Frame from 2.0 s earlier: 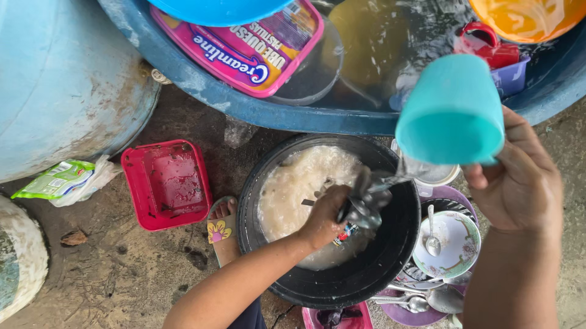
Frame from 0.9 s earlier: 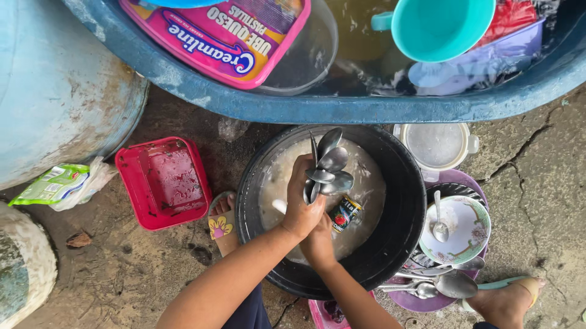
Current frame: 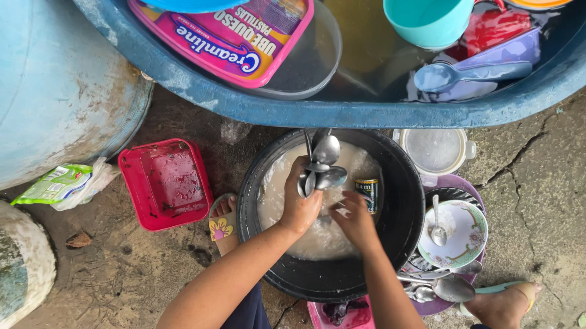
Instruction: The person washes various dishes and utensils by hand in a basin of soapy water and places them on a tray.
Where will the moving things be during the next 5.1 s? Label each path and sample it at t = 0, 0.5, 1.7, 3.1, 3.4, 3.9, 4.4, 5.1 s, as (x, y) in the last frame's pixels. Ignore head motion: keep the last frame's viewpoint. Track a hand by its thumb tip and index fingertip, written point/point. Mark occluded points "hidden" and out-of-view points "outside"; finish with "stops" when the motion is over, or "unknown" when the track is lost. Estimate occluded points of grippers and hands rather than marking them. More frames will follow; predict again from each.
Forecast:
teal plastic mug: (428, 18) (428, 18) (374, 175) (413, 71) stops
bunch of metal spoons: (320, 166) (340, 191) (330, 210) (311, 174) (313, 173) (313, 171) (307, 171) (306, 166)
left hand: (324, 180)/(321, 165) (356, 207)/(353, 201) (357, 214)/(354, 201) (328, 182)/(324, 177) (329, 183)/(325, 182) (329, 182)/(323, 173) (326, 180)/(323, 175) (325, 178)/(320, 171)
right hand: (331, 213)/(334, 207) (357, 244)/(346, 230) (384, 171)/(367, 158) (350, 217)/(361, 201) (298, 247)/(298, 230) (295, 208)/(294, 192) (330, 203)/(328, 185) (308, 242)/(313, 214)

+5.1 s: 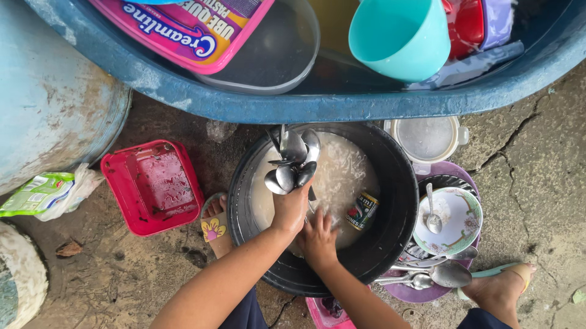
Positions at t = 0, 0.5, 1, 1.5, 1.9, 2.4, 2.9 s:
bunch of metal spoons: (292, 164) (293, 174) (318, 299) outside outside outside outside
dark scrubbing cloth: (331, 306) (331, 306) outside outside outside outside outside
left hand: (311, 175)/(307, 168) (313, 182)/(310, 176) (336, 322)/(334, 317) outside outside outside outside
right hand: (300, 239)/(305, 211) (330, 288)/(322, 269) (295, 313)/(320, 301) outside/(331, 325) outside outside outside

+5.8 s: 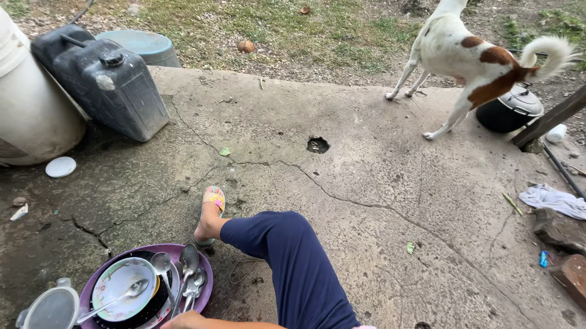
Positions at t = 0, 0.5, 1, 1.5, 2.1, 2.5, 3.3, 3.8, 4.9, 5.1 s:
bunch of metal spoons: hidden hidden hidden hidden hidden hidden (298, 246) (310, 256) (304, 253) (294, 250)
dark scrubbing cloth: hidden hidden hidden hidden hidden (262, 214) (325, 252) (329, 260) (317, 252) (307, 271)
right hand: (198, 197)/(210, 187) (201, 192)/(205, 188) (194, 204)/(210, 192) (197, 214)/(199, 218) (199, 216)/(200, 215) (264, 209)/(258, 198) (329, 237)/(325, 228) (331, 239)/(331, 238) (321, 240)/(315, 242) (305, 253)/(305, 245)

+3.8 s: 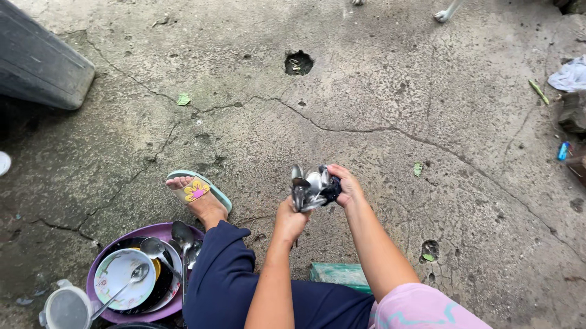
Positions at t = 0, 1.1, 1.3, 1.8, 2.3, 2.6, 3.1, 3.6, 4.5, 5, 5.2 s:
bunch of metal spoons: (308, 191) (301, 189) (290, 186) (300, 184) (283, 188) (297, 190) (301, 192) (302, 193) (313, 191) (301, 188) (299, 189)
dark scrubbing cloth: (331, 187) (316, 182) (307, 205) (327, 213) (338, 206) (329, 191) (331, 182) (331, 185) (345, 177) (322, 195) (334, 184)
left hand: (312, 208)/(310, 203) (302, 202)/(298, 197) (294, 196)/(292, 194) (309, 188)/(314, 190) (297, 187)/(299, 186) (311, 194)/(314, 193) (314, 197)/(315, 195) (316, 201)/(315, 198) (325, 205)/(321, 198) (313, 197)/(310, 192) (314, 197)/(314, 190)
right hand: (330, 166)/(330, 164) (319, 169)/(313, 171) (302, 187)/(302, 178) (318, 185)/(314, 193) (323, 199)/(324, 190) (337, 166)/(325, 175) (325, 174)/(323, 172) (327, 172)/(323, 172) (338, 169)/(342, 160) (316, 182)/(319, 175) (326, 173)/(330, 167)

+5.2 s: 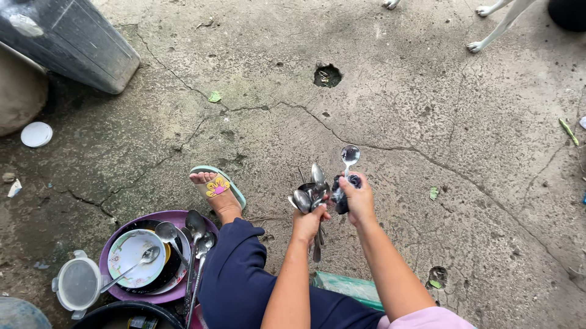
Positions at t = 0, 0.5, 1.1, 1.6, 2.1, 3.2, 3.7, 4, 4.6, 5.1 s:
bunch of metal spoons: (309, 195) (296, 194) (319, 205) (315, 202) (323, 202) (317, 205) (323, 205) (317, 203) stops
dark scrubbing cloth: (344, 193) (331, 217) (349, 190) (370, 179) (375, 179) (368, 174) (384, 170) (335, 194) (351, 184) (345, 198)
left hand: (324, 204)/(324, 197) (311, 197)/(310, 190) (331, 217)/(333, 212) (328, 209)/(330, 212) (331, 213)/(329, 217) (338, 220)/(334, 216) (337, 218)/(338, 217) (330, 213)/(329, 216) (325, 212)/(326, 214) (326, 210)/(329, 211)
right hand: (338, 182)/(342, 176) (318, 210)/(316, 203) (341, 179)/(340, 173) (365, 169)/(372, 162) (374, 165)/(376, 159) (375, 166)/(376, 158) (378, 168)/(393, 159) (334, 194)/(334, 186) (347, 178)/(349, 170) (338, 182)/(333, 188)

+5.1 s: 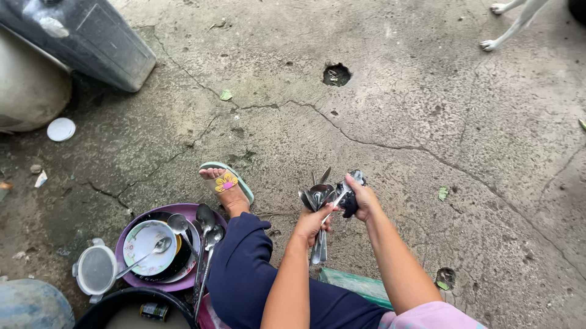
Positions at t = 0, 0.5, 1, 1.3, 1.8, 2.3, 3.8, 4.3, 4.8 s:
bunch of metal spoons: (319, 199) (296, 194) (307, 191) (296, 194) (311, 190) (324, 191) (330, 195) (317, 189) (305, 190)
dark scrubbing cloth: (351, 195) (346, 176) (337, 208) (346, 226) (335, 196) (348, 183) (363, 179) (364, 195) (357, 228)
left hand: (332, 206)/(334, 207) (312, 196)/(314, 189) (321, 201)/(324, 190) (317, 198)/(319, 189) (324, 198)/(322, 192) (336, 201)/(334, 206) (344, 210)/(343, 212) (333, 205)/(335, 198) (327, 201)/(329, 195)
right hand: (344, 179)/(339, 185) (343, 168)/(350, 163) (328, 195)/(325, 193) (323, 216)/(327, 215) (324, 190)/(328, 179) (346, 172)/(343, 172) (363, 166)/(370, 166) (357, 177)/(357, 176) (335, 225)/(338, 223)

